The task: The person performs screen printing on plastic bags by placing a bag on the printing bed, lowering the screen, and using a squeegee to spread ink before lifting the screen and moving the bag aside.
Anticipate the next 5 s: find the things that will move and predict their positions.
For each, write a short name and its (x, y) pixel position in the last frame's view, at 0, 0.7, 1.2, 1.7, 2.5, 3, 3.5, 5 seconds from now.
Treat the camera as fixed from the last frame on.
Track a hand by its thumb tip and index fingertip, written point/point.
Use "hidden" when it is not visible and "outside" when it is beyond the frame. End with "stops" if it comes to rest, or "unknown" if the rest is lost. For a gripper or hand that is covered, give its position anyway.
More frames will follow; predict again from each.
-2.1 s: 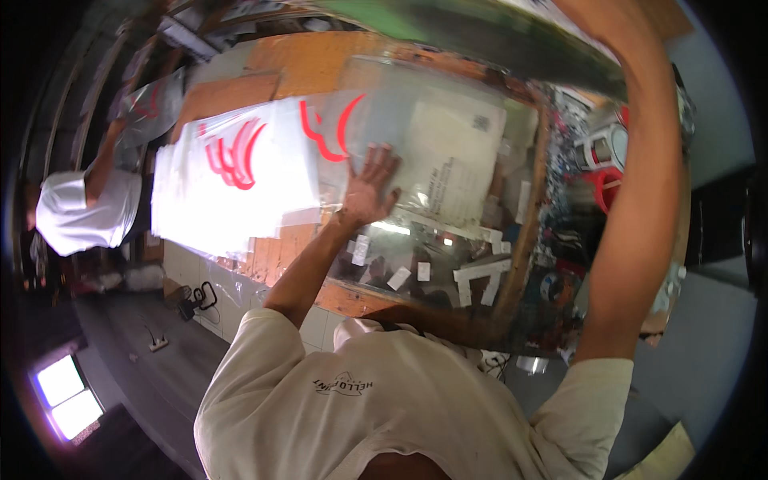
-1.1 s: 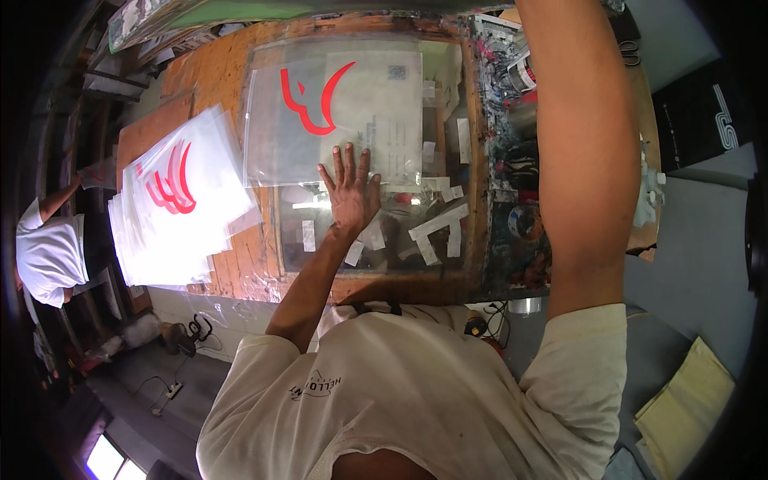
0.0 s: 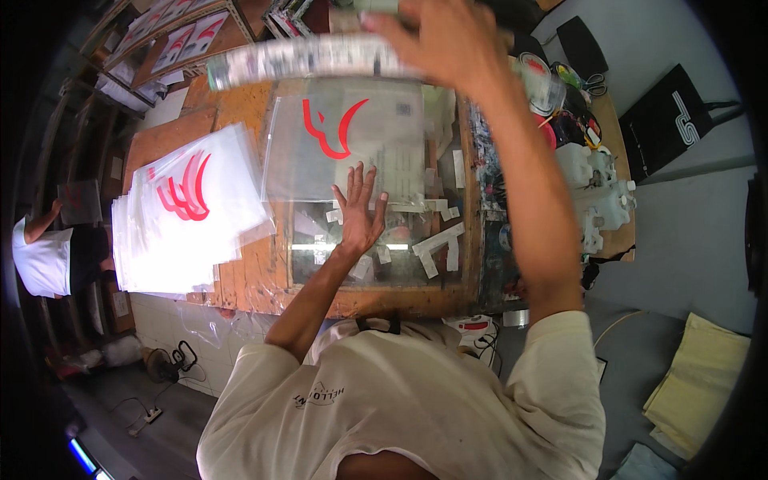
screen printing frame with green mesh: (354, 54) (373, 146) (373, 146) (374, 138) (379, 70) (383, 20) (394, 28) hidden
wooden squeegee: hidden (386, 219) (392, 93) (391, 207) hidden hidden hidden hidden
clear plastic bag with red logo: (344, 142) (275, 145) (275, 145) (275, 145) (348, 153) (212, 176) hidden hidden
clear plastic bag with red logo: (202, 198) (202, 198) (202, 198) (202, 198) (202, 198) (212, 203) (223, 207) (346, 143)
left hand: (381, 198)/(369, 169) (347, 241)/(355, 240) (346, 252)/(349, 251) (336, 232)/(344, 229) (279, 149)/(271, 156) (170, 189)/(154, 195) (310, 225)/(296, 216) (377, 205)/(365, 175)
right hand: (368, 37)/(417, 51) (390, 228)/(380, 210) (392, 100)/(383, 91) (398, 223)/(391, 202) unknown

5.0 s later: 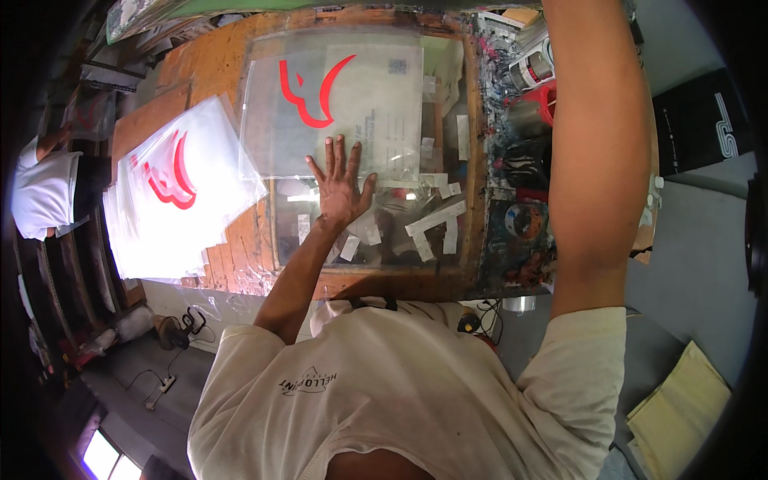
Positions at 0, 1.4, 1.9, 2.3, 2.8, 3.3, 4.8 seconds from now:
screen printing frame with green mesh: hidden (361, 112) (361, 112) (361, 112) (361, 112) (345, 103) outside
wooden squeegee: hidden (384, 31) (380, 200) (382, 171) (387, 52) (376, 185) hidden
clear plastic bag with red logo: (332, 108) (241, 114) stops
clear plastic bag with red logo: (190, 180) (190, 180) (190, 180) (190, 180) (190, 180) (190, 180) (207, 184)
left hand: (371, 176)/(356, 143) (331, 224)/(337, 227) (337, 223)/(343, 216) (335, 223)/(346, 216) (335, 229)/(338, 225) (312, 221)/(320, 216) (260, 182)/(251, 180)

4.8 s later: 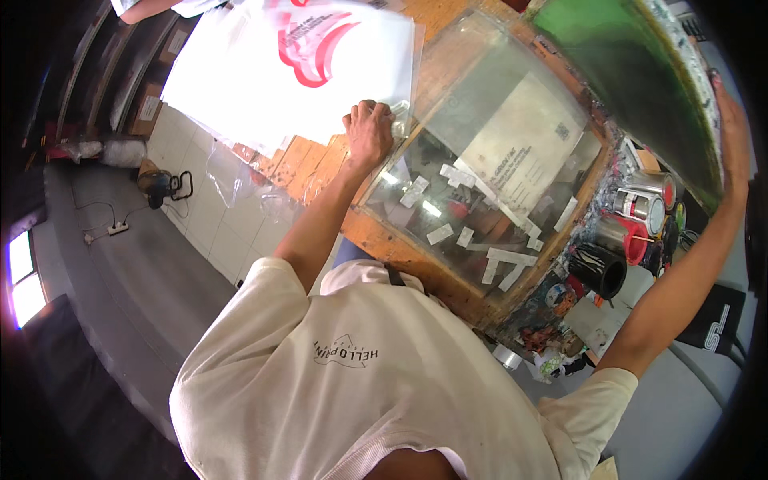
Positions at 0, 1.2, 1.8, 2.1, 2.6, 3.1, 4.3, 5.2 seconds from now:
screen printing frame with green mesh: (636, 84) (625, 74) (645, 96) (651, 100) (639, 76) (625, 78) (633, 80) (630, 81)
clear plastic bag with red logo: (336, 78) (337, 59) (448, 97) (487, 108) (406, 93) (342, 86) (390, 66) (482, 99)
left hand: (393, 118)/(385, 109) (318, 27)/(316, 36) (496, 168)/(506, 146) (510, 177)/(524, 153) (325, 72)/(313, 69) (371, 152)/(365, 139) (430, 126)/(430, 109) (502, 157)/(499, 148)
right hand: (715, 80)/(707, 79) (702, 86)/(694, 92) (705, 73)/(695, 106) (703, 62)/(706, 121) (707, 78)/(701, 87) (706, 91)/(699, 104) (706, 95)/(704, 100) (710, 107)/(708, 107)

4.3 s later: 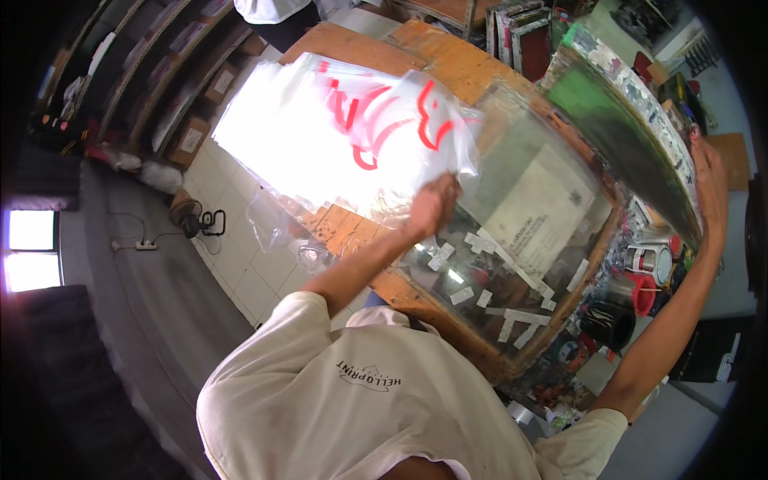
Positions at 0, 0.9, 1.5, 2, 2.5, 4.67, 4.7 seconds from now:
screen printing frame with green mesh: (630, 138) (631, 139) (640, 153) (651, 157) (651, 164) (609, 137) (610, 133)
clear plastic bag with red logo: (422, 142) (502, 172) (499, 173) (499, 173) (499, 173) (514, 186) (515, 186)
clear plastic bag with red logo: (354, 138) (354, 138) (352, 143) (352, 113) (355, 100) (363, 129) (363, 129)
left hand: (455, 198)/(456, 182) (518, 225)/(516, 216) (353, 138)/(333, 126) (347, 102)/(352, 108) (338, 95)/(336, 97) (509, 253)/(519, 228) (510, 253)/(521, 227)
right hand: (692, 134)/(694, 138) (699, 143)/(700, 143) (716, 165)/(713, 166) (726, 186)/(724, 184) (729, 201)/(725, 195) (684, 102)/(683, 136) (685, 103)/(684, 142)

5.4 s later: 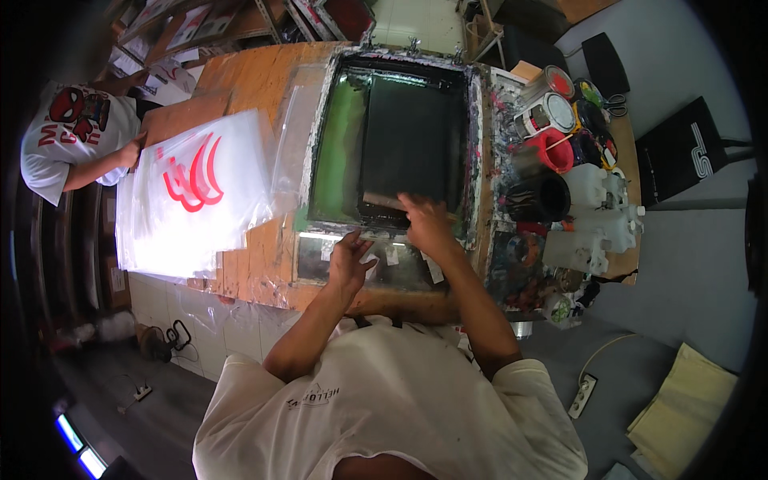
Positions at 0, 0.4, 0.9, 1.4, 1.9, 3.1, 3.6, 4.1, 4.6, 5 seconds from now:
screen printing frame with green mesh: (390, 144) (390, 144) (390, 144) (383, 128) (368, 32) (401, 20) (422, 35) (414, 43) stops
wooden squeegee: (408, 205) (403, 197) (416, 101) (415, 187) outside hidden hidden hidden hidden hidden
clear plastic bag with red logo: (290, 134) (290, 134) (290, 134) (290, 134) (363, 139) (144, 104) hidden hidden hidden hidden
clear plastic bag with red logo: (210, 182) (210, 182) (210, 182) (210, 182) (210, 182) (272, 187) (374, 128) (380, 133) stops
clear plastic bag with red logo: hidden hidden hidden hidden hidden (219, 190) (299, 141) (330, 125) (264, 157) (228, 170)
left hand: (354, 232)/(359, 231) (353, 244)/(359, 243) (354, 249)/(353, 248) (350, 211)/(358, 212) (296, 147)/(284, 149) (343, 183)/(320, 160) (418, 182)/(414, 146) (394, 206)/(386, 174) (270, 201)/(245, 187) (252, 188)/(232, 173)
right hand: (410, 222)/(401, 200) (403, 203)/(396, 188) (419, 109)/(407, 94) (412, 206)/(422, 182) (439, 3)/(474, 4) outside outside outside outside outside

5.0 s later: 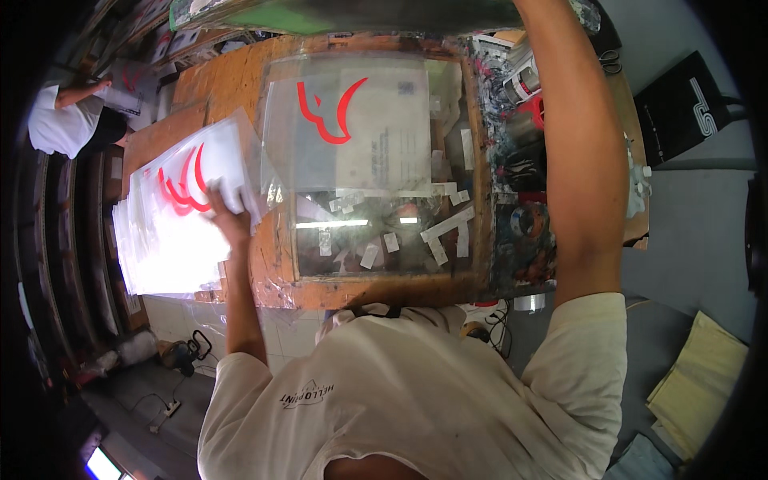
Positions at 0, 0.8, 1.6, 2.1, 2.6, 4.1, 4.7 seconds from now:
screen printing frame with green mesh: (372, 14) (382, 17) (376, 130) (376, 130) (376, 130) (322, 81) outside
wooden squeegee: hidden hidden (398, 72) (398, 139) (400, 210) (395, 50) hidden
clear plastic bag with red logo: (348, 126) hidden (278, 133) (278, 133) (278, 133) (363, 153) (358, 122)
right hand: outside outside (409, 80)/(395, 59) (408, 158)/(387, 134) (403, 222)/(387, 201) (407, 55)/(424, 48) outside

